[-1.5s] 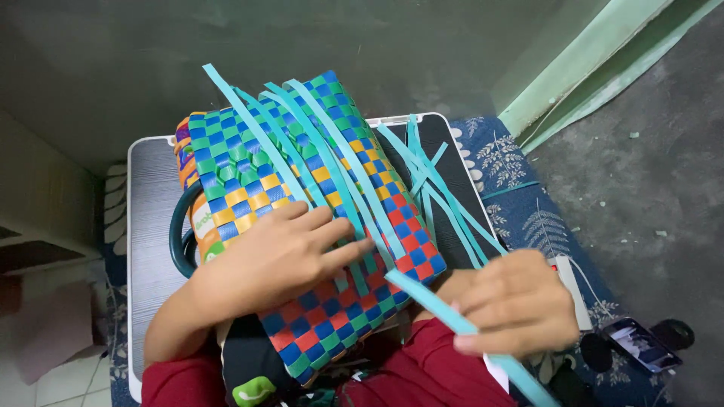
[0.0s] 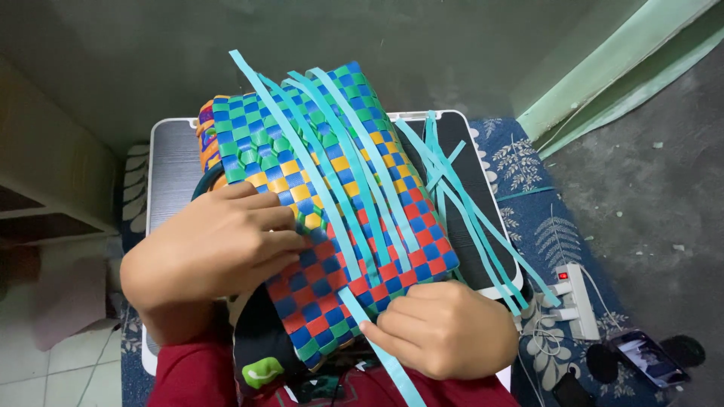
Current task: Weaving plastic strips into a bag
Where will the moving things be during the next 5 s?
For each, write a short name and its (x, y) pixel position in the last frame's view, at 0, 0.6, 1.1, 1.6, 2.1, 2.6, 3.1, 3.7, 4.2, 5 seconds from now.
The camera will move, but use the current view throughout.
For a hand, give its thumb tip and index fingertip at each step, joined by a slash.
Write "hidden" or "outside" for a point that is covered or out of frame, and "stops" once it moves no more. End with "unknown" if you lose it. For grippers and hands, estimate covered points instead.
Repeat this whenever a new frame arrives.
light blue plastic strip: (394, 371) (387, 376) (369, 386) (385, 389) (375, 386) (382, 388) (371, 368) (370, 353) (355, 333) (314, 177)
light blue plastic strip: (305, 161) (305, 161) (305, 161) (305, 161) (305, 161) (305, 161) (305, 161) (305, 161) (305, 161) (329, 139)
left hand: (298, 259)/(297, 247) (296, 267)/(296, 251) (310, 293)/(293, 288) (308, 299)/(294, 290) (305, 299)/(293, 288) (306, 292)/(307, 277) (309, 294)/(302, 280) (309, 258)/(283, 265) (327, 255)/(307, 237) (266, 48)/(252, 53)
right hand: (377, 330)/(366, 326) (359, 315)/(369, 320) (356, 323)/(375, 347) (365, 302)/(377, 330) (353, 304)/(374, 332) (350, 299)/(370, 331) (346, 284)/(359, 310) (359, 287)/(364, 315) (351, 307)/(348, 308) (370, 336)/(344, 311)

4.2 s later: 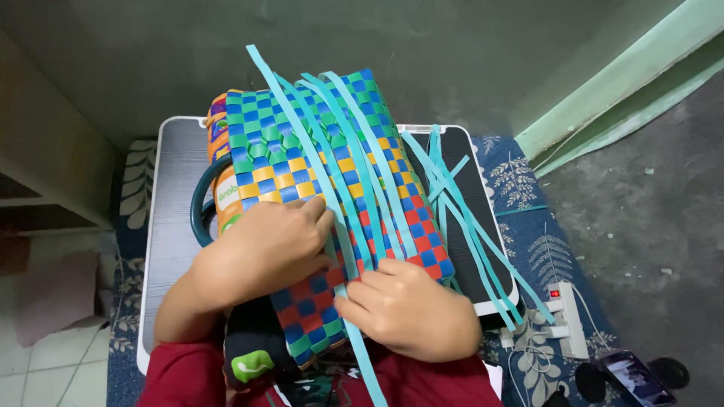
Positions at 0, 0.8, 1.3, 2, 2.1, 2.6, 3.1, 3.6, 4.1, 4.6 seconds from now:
light blue plastic strip: (353, 333) (323, 178) (313, 159) stops
light blue plastic strip: (313, 158) (341, 141) (296, 142) (311, 130) (296, 130) (285, 133) (290, 143) (290, 144) (281, 148) (292, 152)
left hand: (331, 254)/(313, 234) (287, 50)/(273, 54) (236, 37)/(218, 42) (307, 233)/(339, 167) (341, 245)/(357, 206) (316, 165)/(293, 195) (308, 174)/(283, 190) (310, 172)/(286, 188) (300, 170)/(277, 188) (303, 167)/(287, 181)
right hand: (354, 304)/(351, 306) (371, 332)/(348, 307) (354, 270)/(356, 212) (346, 259)/(359, 258) (344, 262)/(355, 260) (340, 267)/(345, 265) (334, 269)/(338, 269) (329, 269)/(332, 266) (321, 257)/(330, 257) (322, 262)/(332, 262)

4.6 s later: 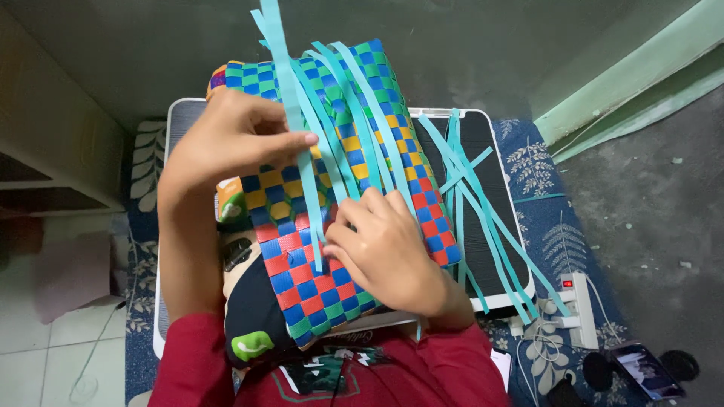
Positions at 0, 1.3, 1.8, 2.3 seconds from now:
left hand: (308, 142)/(292, 156) (313, 140)/(295, 155) (315, 141)/(301, 153) (325, 137)/(293, 156)
right hand: (328, 241)/(338, 241) (328, 257)/(328, 221) (328, 253)/(322, 201) (320, 244)/(331, 214)

